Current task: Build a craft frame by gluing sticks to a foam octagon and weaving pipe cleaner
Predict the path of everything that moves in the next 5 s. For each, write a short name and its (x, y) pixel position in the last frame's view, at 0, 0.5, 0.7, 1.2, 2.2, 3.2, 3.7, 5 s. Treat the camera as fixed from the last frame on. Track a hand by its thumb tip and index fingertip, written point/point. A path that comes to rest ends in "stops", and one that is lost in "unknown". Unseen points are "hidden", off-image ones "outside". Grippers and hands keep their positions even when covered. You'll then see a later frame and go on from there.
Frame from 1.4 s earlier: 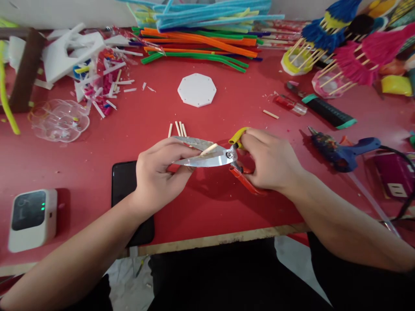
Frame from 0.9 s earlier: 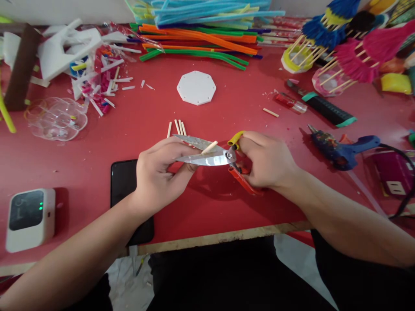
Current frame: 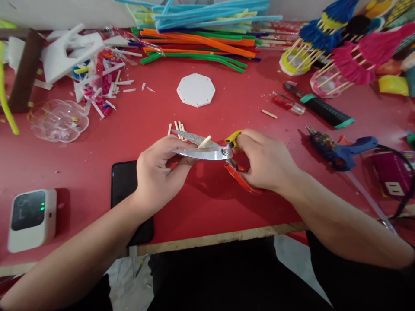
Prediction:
scissors with yellow and orange handles: (226, 152) (224, 152) (222, 151) (223, 150) (223, 151) (226, 154) (222, 149) (242, 117)
short wooden stick: (204, 143) (201, 141) (198, 139) (199, 139) (201, 141) (205, 144) (202, 142) (210, 153)
left hand: (196, 154)/(200, 159) (193, 150)/(198, 152) (190, 149)/(195, 149) (190, 148)/(195, 151) (194, 151)/(200, 154) (200, 155)/(200, 159) (197, 150)/(200, 153) (199, 161)/(204, 163)
right hand: (225, 162)/(234, 155) (223, 162)/(227, 148) (216, 164)/(228, 149) (212, 171)/(229, 149) (213, 172)/(224, 149) (227, 165)/(230, 157) (215, 167)/(224, 145) (222, 158)/(210, 160)

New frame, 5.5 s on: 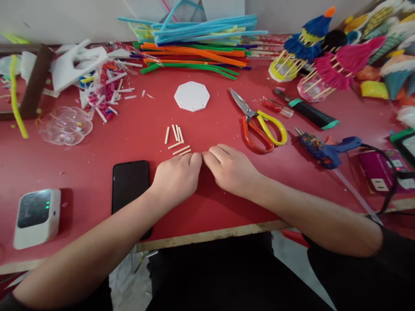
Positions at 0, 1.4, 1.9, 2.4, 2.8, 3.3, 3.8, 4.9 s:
blue hot glue gun: (320, 150) (320, 150) (320, 150) (329, 143) outside outside (272, 146) (263, 152)
white foam octagon: (192, 96) (192, 96) (192, 96) (189, 95) (187, 93) (183, 118) (183, 141) (195, 166)
left hand: (186, 166)/(191, 170) (188, 152)/(192, 145) (188, 142)/(183, 124) (190, 104)/(174, 83) (185, 99)/(178, 79) (175, 124)/(176, 115) (185, 143)/(179, 139) (198, 155)/(198, 147)
right hand: (214, 159)/(208, 167) (256, 109)/(245, 111) (339, 109)/(328, 118) (346, 145)/(348, 134) (356, 122)/(389, 112) (376, 90)/(377, 71) (256, 153)/(257, 144) (253, 157)/(247, 155)

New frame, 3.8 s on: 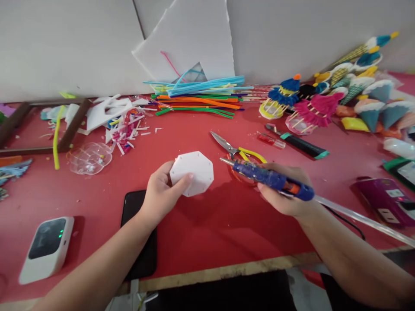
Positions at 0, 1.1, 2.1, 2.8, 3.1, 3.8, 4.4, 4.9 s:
blue hot glue gun: (271, 178) (264, 184) hidden (268, 171) (266, 169) (279, 185) (274, 198) (295, 180)
white foam octagon: (192, 174) (203, 195) (209, 197) stops
white foam offcut with notch: (105, 112) (105, 112) (83, 114) (61, 79) (65, 95) (158, 147) (147, 149) (158, 144)
left hand: (194, 175)/(188, 170) (206, 186)/(205, 177) (126, 119)/(117, 121) (120, 99)/(119, 96) (128, 109)/(129, 104) (214, 174)/(206, 177) (209, 178)/(198, 186) (220, 181)/(210, 182)
right hand: (258, 184)/(257, 177) (255, 188)/(249, 186) unknown

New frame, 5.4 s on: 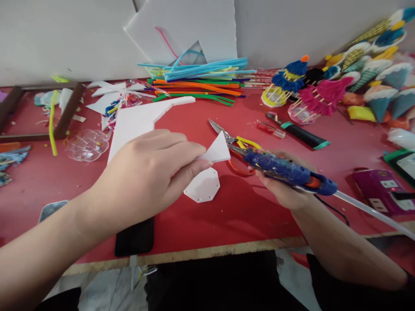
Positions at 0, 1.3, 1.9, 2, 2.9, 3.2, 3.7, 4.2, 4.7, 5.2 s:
blue hot glue gun: (287, 171) hidden (302, 144) (301, 143) (291, 146) (289, 147) (279, 155) (256, 179) stops
white foam octagon: (202, 185) (202, 185) (202, 185) (202, 185) (206, 185) (196, 171) (202, 181) (194, 179) stops
white foam offcut with notch: (137, 124) (130, 104) (67, 97) (71, 98) (102, 109) stops
bunch of short wooden sticks: (179, 156) (179, 156) (179, 156) (179, 156) (179, 156) (176, 143) (175, 139) stops
left hand: (203, 164)/(196, 165) (197, 168)/(194, 164) (116, 98)/(119, 112) (116, 98)/(117, 114) (206, 196)/(192, 169) (195, 181)/(185, 157) (204, 173)/(200, 169) (201, 178)/(198, 167) (198, 181)/(201, 175) (198, 181)/(200, 175)

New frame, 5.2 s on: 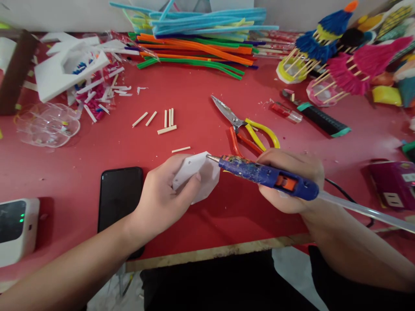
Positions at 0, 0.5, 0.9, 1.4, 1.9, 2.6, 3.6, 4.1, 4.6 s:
blue hot glue gun: (267, 175) (267, 175) (267, 175) (269, 175) (273, 170) (280, 161) (258, 140) (250, 144) (250, 144)
white foam octagon: (198, 176) (200, 177) (200, 177) (200, 177) (200, 177) (201, 179) (148, 138) (149, 136) (141, 133)
left hand: (197, 174)/(200, 167) (197, 174)/(198, 169) (198, 174)/(197, 170) (198, 175)/(196, 172) (199, 175)/(194, 175) (197, 179)/(195, 178) (144, 134)/(138, 130) (141, 132)/(134, 130) (138, 130)/(130, 126)

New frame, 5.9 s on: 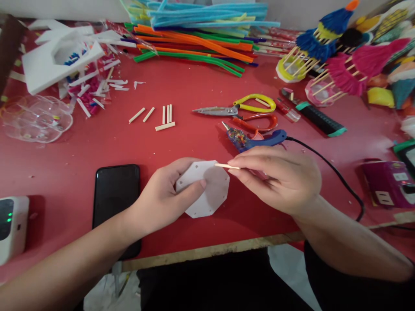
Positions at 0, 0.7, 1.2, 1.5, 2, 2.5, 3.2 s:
left hand: (211, 182)/(211, 170) (204, 184)/(213, 167) (206, 188)/(214, 173) (207, 187)/(215, 170) (207, 188)/(215, 169) (207, 188)/(214, 168) (208, 191)/(216, 170)
right hand: (233, 168)/(226, 172) (234, 171)/(226, 170) (233, 174)/(228, 177) (234, 174)/(227, 179) (233, 175)/(229, 176) (235, 174)/(231, 177) (232, 178)/(233, 180)

